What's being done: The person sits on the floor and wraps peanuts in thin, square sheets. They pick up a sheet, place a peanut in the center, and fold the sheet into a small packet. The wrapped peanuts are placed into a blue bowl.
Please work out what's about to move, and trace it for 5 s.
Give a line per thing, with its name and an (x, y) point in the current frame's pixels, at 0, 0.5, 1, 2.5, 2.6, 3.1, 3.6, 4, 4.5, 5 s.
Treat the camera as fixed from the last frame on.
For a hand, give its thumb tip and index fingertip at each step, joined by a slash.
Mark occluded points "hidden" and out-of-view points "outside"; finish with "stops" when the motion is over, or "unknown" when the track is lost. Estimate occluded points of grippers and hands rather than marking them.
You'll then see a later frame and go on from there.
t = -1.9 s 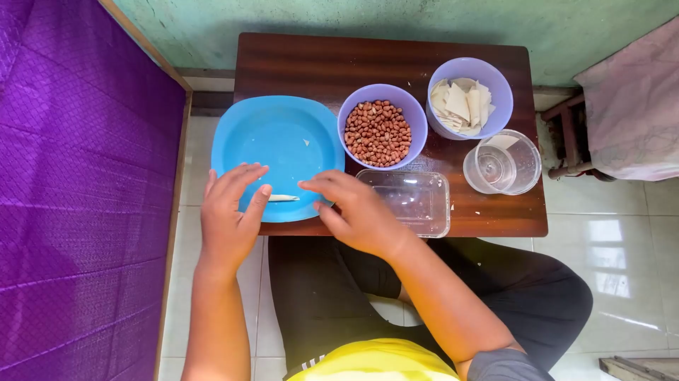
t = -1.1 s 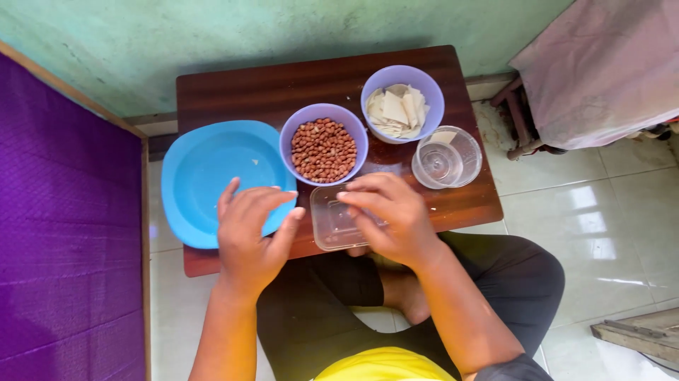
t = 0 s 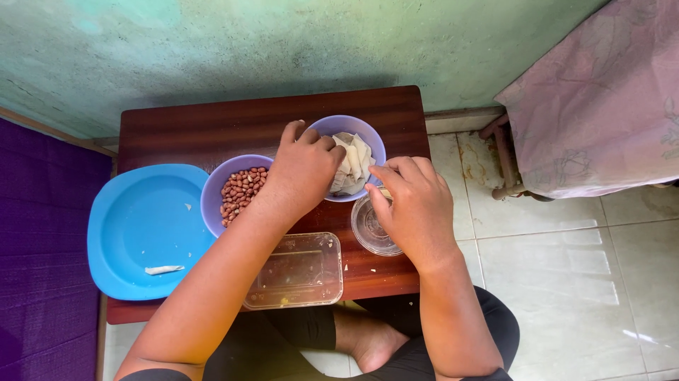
thin square pale-yellow wrapper sheet: hidden (349, 154) (326, 230) (277, 281) (279, 277) (289, 275) stops
left hand: (330, 164)/(336, 154) (337, 165)/(340, 158) (309, 216)/(315, 208) (254, 295)/(269, 283) (263, 297)/(270, 281) (279, 284)/(280, 271) (285, 295)/(282, 274) (284, 298)/(282, 278) (286, 299)/(284, 276) (288, 310)/(286, 283)
right hand: (371, 187)/(371, 171) (362, 194)/(366, 177) (349, 246)/(365, 210) (290, 284)/(282, 274) (287, 280)/(285, 266) (291, 284)/(286, 263) (296, 286)/(291, 267) stops

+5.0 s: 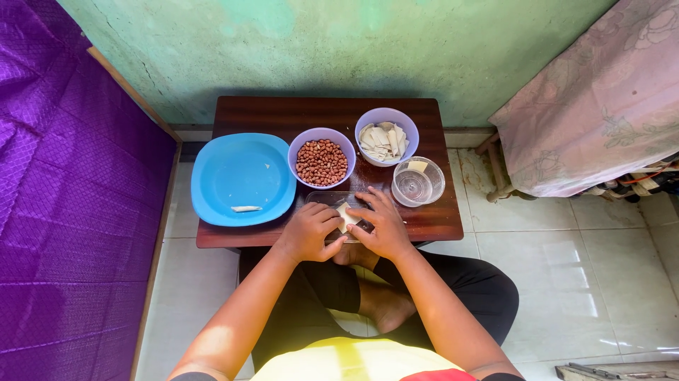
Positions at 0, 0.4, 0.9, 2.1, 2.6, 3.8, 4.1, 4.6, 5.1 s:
left hand: (345, 240)/(343, 222) (347, 236)/(345, 216) (344, 231)/(343, 215) (342, 222)/(341, 215) (346, 225)/(344, 216) (338, 217)/(340, 214) (339, 216)/(340, 213) stops
right hand: (349, 228)/(348, 213) (350, 233)/(347, 212) (353, 231)/(347, 210) (351, 231)/(350, 213) (352, 221)/(351, 217) (354, 220)/(353, 213) (357, 217)/(356, 214) stops

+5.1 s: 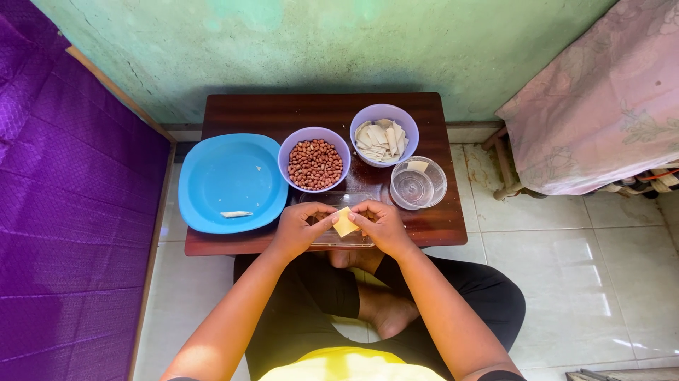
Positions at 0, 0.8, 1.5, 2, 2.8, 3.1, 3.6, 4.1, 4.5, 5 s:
right hand: (353, 218)/(350, 213) (346, 224)/(346, 224) (345, 229)/(347, 229) (343, 228)/(348, 227) (345, 226)/(349, 228) (344, 225)/(346, 226) (346, 224)/(348, 226) (344, 225)/(348, 227) (347, 224)/(348, 225) (351, 221)/(350, 216)

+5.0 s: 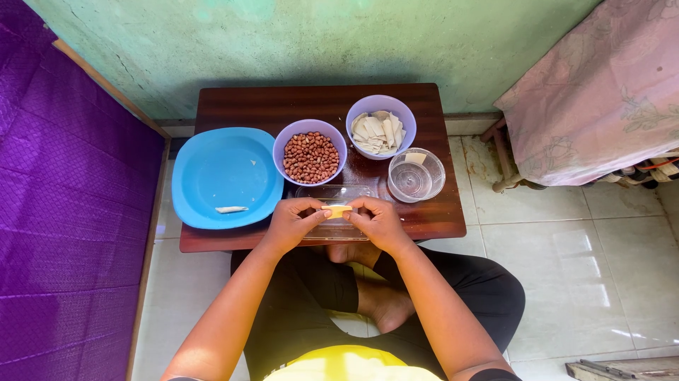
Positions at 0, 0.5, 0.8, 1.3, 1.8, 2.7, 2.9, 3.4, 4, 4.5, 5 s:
right hand: (348, 216)/(346, 211) (350, 219)/(347, 207) (350, 215)/(351, 205) (347, 218)/(350, 194) (344, 215)/(344, 213) (344, 221)/(344, 220) (339, 227)/(343, 223) (342, 224)/(346, 223) (344, 221)/(349, 223) (343, 224)/(348, 225) (346, 217)/(346, 217)

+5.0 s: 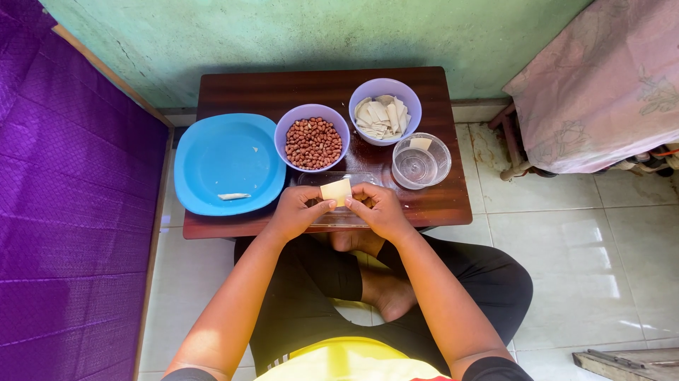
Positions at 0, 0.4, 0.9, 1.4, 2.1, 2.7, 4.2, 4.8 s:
left hand: (332, 206)/(331, 208) (330, 201)/(330, 207) (331, 203)/(334, 201) (331, 202)/(334, 196) (332, 205)/(334, 201) (327, 204)/(331, 202) (333, 205)/(336, 194) (333, 206)/(337, 195)
right hand: (348, 201)/(348, 201) (349, 199)/(350, 204) (351, 198)/(349, 202) (353, 196)/(348, 194) (351, 199)/(348, 191) (354, 194)/(348, 176) (361, 192)/(343, 184) (361, 193)/(343, 186)

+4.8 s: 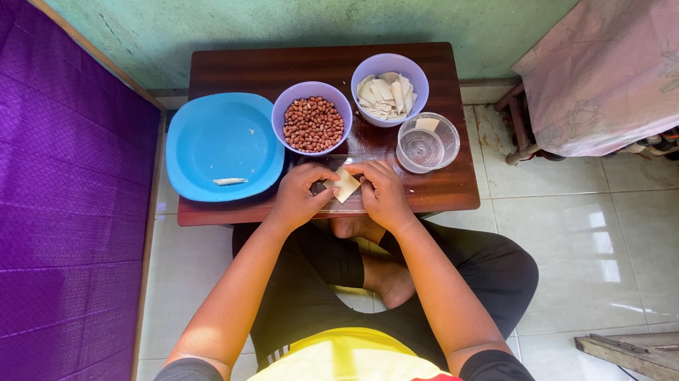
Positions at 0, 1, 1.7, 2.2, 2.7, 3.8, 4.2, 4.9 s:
left hand: (334, 192)/(338, 180) (330, 190)/(338, 181) (336, 196)/(340, 183) (334, 192)/(341, 182) (335, 192)/(338, 183) (290, 135)/(294, 129) (297, 138)/(300, 133) (296, 129)/(301, 124)
right hand: (363, 178)/(344, 170) (362, 183)/(344, 171) (362, 184)/(343, 171) (352, 189)/(342, 169) (348, 189)/(344, 179) (318, 133)/(314, 129) (313, 137)/(311, 133) (309, 136)/(314, 132)

